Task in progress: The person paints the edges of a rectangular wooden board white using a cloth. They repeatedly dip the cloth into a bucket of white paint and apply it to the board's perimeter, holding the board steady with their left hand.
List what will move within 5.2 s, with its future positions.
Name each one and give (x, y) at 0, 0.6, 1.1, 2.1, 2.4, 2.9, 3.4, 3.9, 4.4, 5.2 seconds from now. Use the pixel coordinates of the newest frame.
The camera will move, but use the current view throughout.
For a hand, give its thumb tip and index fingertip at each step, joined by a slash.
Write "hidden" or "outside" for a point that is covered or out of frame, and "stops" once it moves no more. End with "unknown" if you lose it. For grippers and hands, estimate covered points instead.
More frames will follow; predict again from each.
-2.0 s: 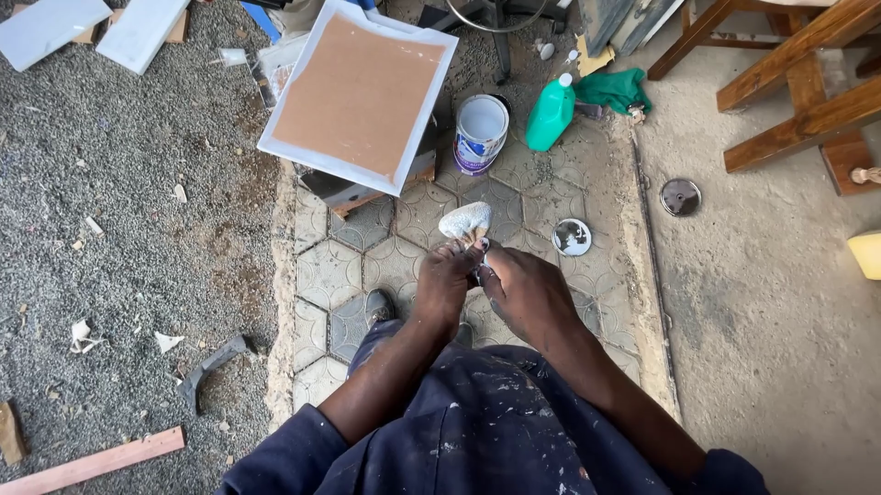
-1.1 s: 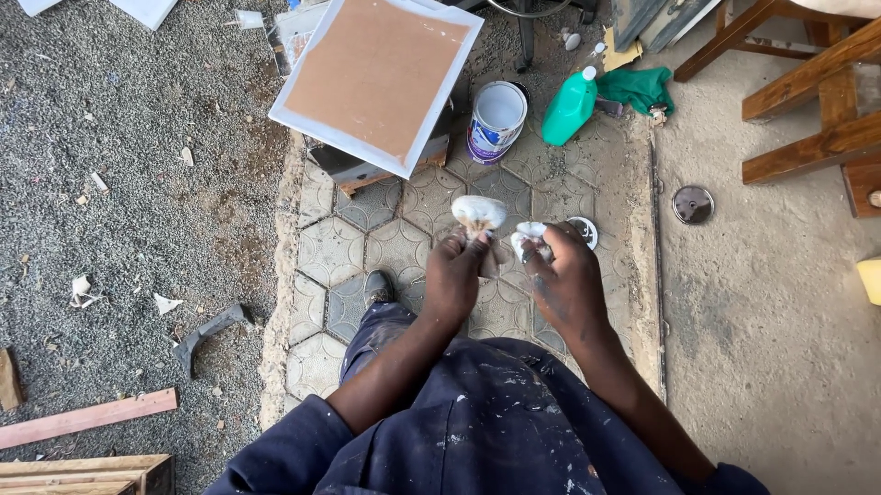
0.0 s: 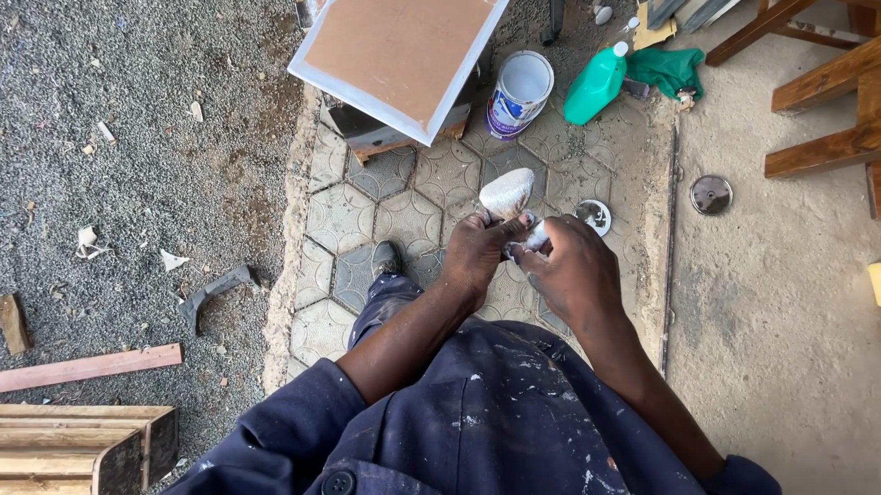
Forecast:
white paint-soaked cloth pad: (508, 197) (485, 207) (487, 200) (493, 211) (485, 204) (495, 209) (540, 190) (531, 72) (472, 22) outside
brown wooden board with white edges: (402, 41) (402, 41) (402, 41) (402, 41) (402, 41) (402, 41) (402, 41) (402, 41) (389, 9) (408, 26)
left hand: (537, 214)/(521, 227) (502, 218)/(493, 241) (498, 223)/(493, 233) (499, 230)/(494, 243) (495, 227)/(493, 242) (492, 236)/(489, 254) (530, 215)/(525, 240) (481, 114)/(488, 122) (429, 10)/outside outside
right hand: (524, 251)/(539, 254) (494, 243)/(515, 262) (498, 237)/(513, 252) (496, 246)/(515, 268) (493, 245)/(510, 264) (497, 248)/(516, 270) (530, 208)/(531, 213) (525, 84)/(520, 73) (459, 33)/(460, 39) outside/(480, 5)

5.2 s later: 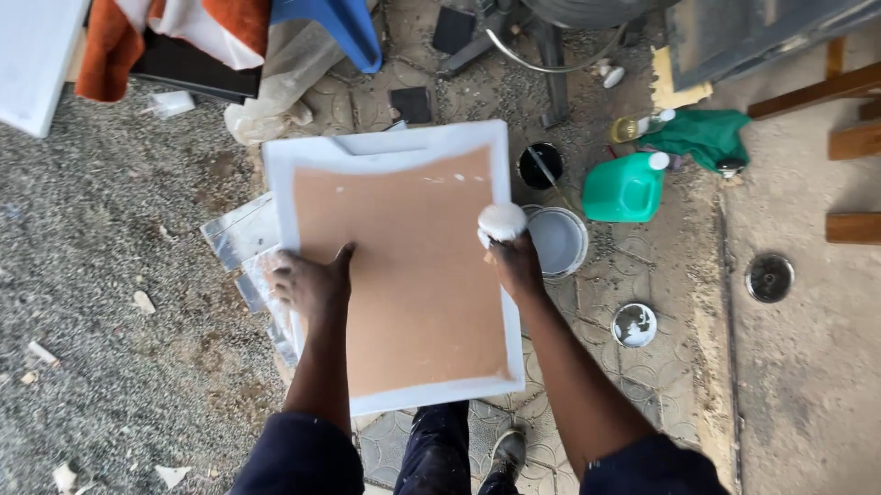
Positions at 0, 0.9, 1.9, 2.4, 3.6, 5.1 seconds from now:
white paint-soaked cloth pad: (501, 226) (554, 248) (542, 234) (536, 246) (534, 250) (482, 104)
brown wooden board with white edges: (396, 267) (401, 240) (406, 240) (407, 241) (405, 246) (409, 254)
left hand: (355, 249)/(281, 254) (489, 214)/(451, 189) stops
right hand: (486, 242)/(492, 236) (558, 252)/(555, 251) (540, 239)/(543, 237) (552, 232)/(544, 242) (543, 253)/(532, 237) (495, 97)/(491, 83)

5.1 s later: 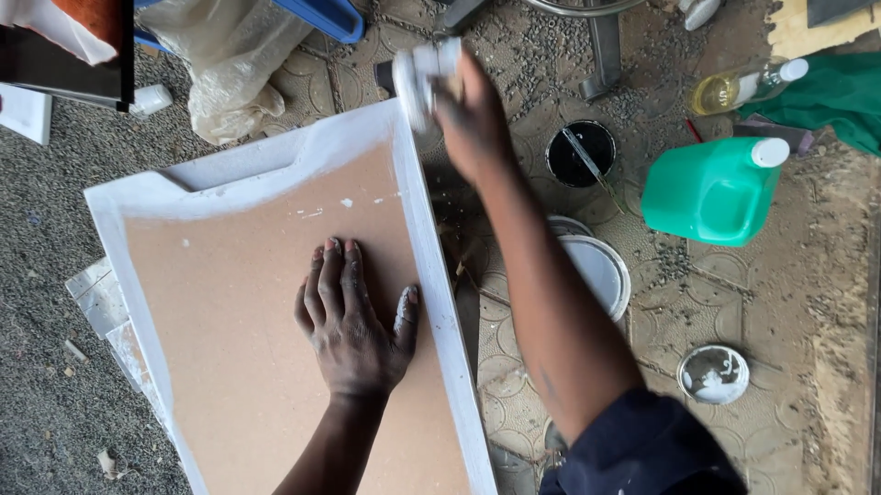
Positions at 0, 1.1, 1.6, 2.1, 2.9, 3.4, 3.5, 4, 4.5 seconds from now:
white paint-soaked cloth pad: (418, 83) (424, 120) (464, 311) (479, 367) outside outside outside (427, 219) (469, 105)
brown wooden board with white edges: (286, 341) (307, 321) (301, 320) (303, 335) (295, 368) (276, 358) (275, 360) (268, 348) (265, 346)
left hand: (410, 290)/(347, 244) (410, 287)/(347, 241) (429, 299)/(343, 242) (433, 295)/(346, 247) (429, 291)/(352, 271) (395, 301)/(332, 256) (390, 300)/(334, 255) (375, 302)/(334, 259) (382, 298)/(327, 258)
right hand: (423, 72)/(442, 42) (426, 109)/(421, 104) (474, 307)/(472, 297) (485, 369)/(492, 333) outside outside outside (460, 238)/(440, 229) (487, 77)/(469, 94)

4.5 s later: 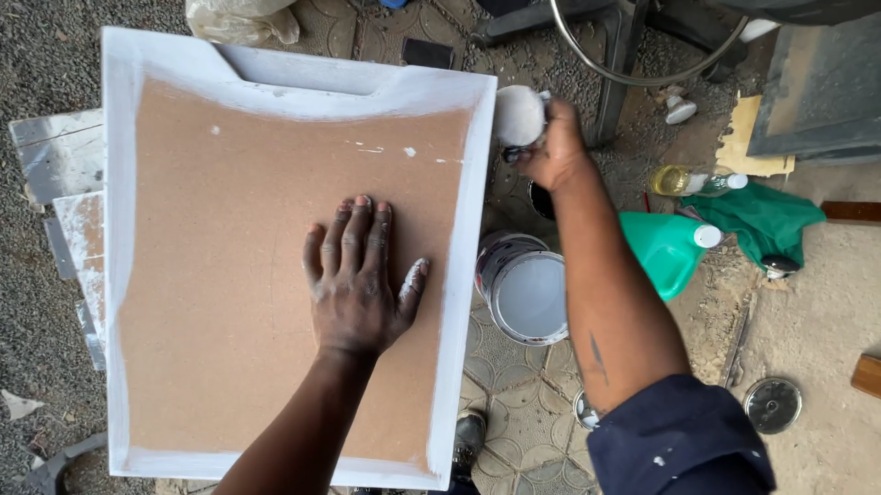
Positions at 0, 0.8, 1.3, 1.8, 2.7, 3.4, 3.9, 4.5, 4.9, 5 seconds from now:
white paint-soaked cloth pad: (519, 117) (474, 364) (470, 431) (486, 103) (479, 403) outside (368, 450) (532, 315) (545, 365) (546, 351)
brown wooden board with white edges: (292, 272) (302, 263) (290, 259) (262, 247) (279, 299) (289, 291) (308, 280) (251, 338) (243, 332) (249, 327)
left hand: (424, 260)/(381, 205) (429, 256)/(386, 201) (426, 261)/(381, 202) (416, 268)/(377, 205) (417, 345)/(382, 294) (269, 407)/(226, 388) (176, 403)/(123, 416) (356, 470)/(390, 465) (420, 410)/(406, 441) (430, 309)/(407, 305)
right hand: (546, 99)/(521, 107) (470, 345)/(457, 343) (485, 426)/(487, 430) (497, 119)/(511, 98) (498, 403)/(484, 386) outside/(424, 486) (395, 466)/(393, 455) (561, 335)/(560, 314) (562, 377)/(559, 368) (548, 364)/(555, 351)

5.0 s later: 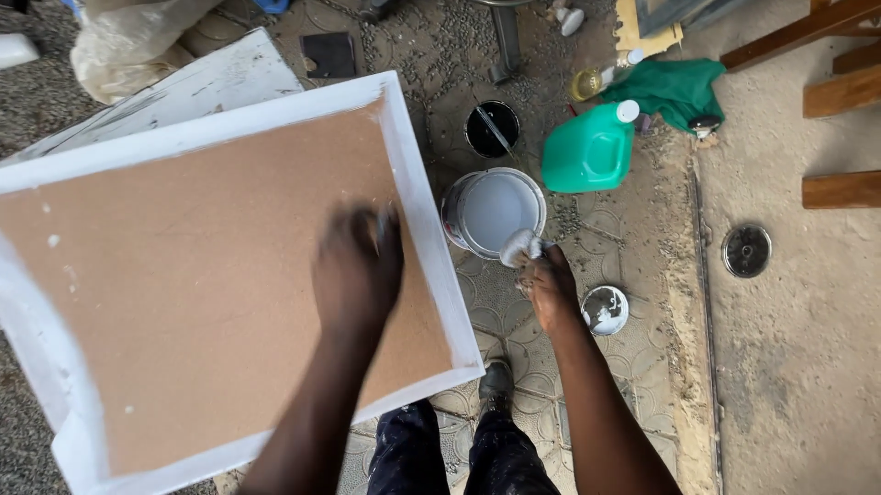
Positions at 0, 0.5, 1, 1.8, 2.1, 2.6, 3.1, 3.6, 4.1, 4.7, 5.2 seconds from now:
white paint-soaked cloth pad: (520, 249) (497, 202) (488, 203) (489, 226) (484, 228) (475, 241) (445, 201) (460, 266) (468, 270) (409, 106) (468, 272)
brown wooden board with white edges: (227, 282) (255, 235) (249, 233) (250, 241) (263, 240) (271, 254) (279, 262) (267, 257) (267, 255) (276, 244) (267, 241)
left hand: (389, 216)/(369, 226) (391, 135)/(340, 110) (388, 136)/(338, 109) (389, 135)/(339, 111) (390, 134)/(342, 110) (388, 140)/(346, 113) (371, 156)/(317, 136) stops
right hand: (526, 258)/(529, 246) (495, 212)/(501, 206) (484, 206)/(491, 208) (495, 207)/(496, 214) (494, 203)/(485, 216) (505, 245)/(473, 222) (446, 198)/(444, 182) (459, 257)/(454, 253) (467, 255)/(469, 259) (430, 79)/(411, 85) (471, 261)/(452, 259)

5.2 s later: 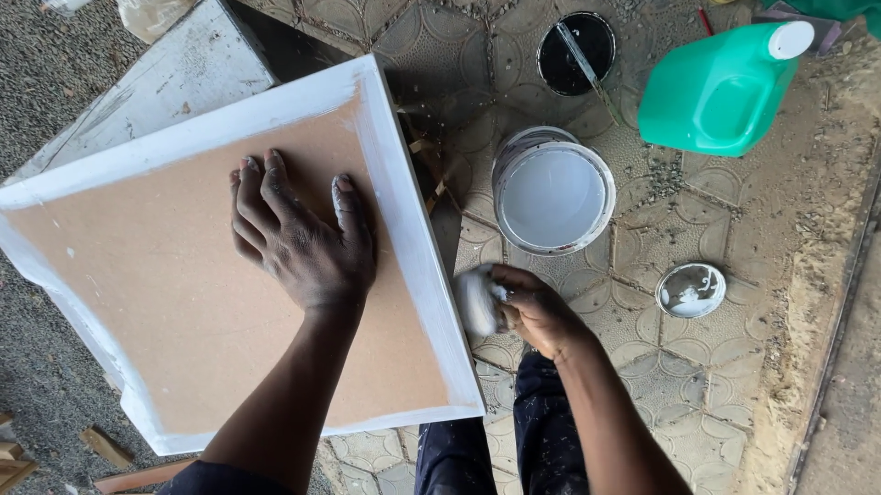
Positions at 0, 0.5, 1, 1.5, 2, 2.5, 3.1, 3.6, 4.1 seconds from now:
white paint-soaked cloth pad: (479, 301) (487, 351) (462, 274) (493, 370) (484, 341) (495, 361) (388, 98) (476, 381) hidden
brown wooden board with white edges: (241, 275) (250, 271) (253, 286) (262, 293) (249, 300) (217, 300) (214, 305) (216, 311) (205, 305)
left hand: (341, 183)/(273, 156) (339, 182)/(274, 157) (336, 183)/(276, 161) (332, 188)/(276, 165) (334, 191)/(278, 165) (321, 187)/(265, 159) stops
right hand: (481, 293)/(466, 278) (482, 330)/(491, 330) (461, 262)/(463, 255) (499, 360)/(501, 348) (483, 328)/(490, 315) (501, 361)/(497, 347) (393, 117)/(386, 90) (514, 393)/(465, 389) unknown

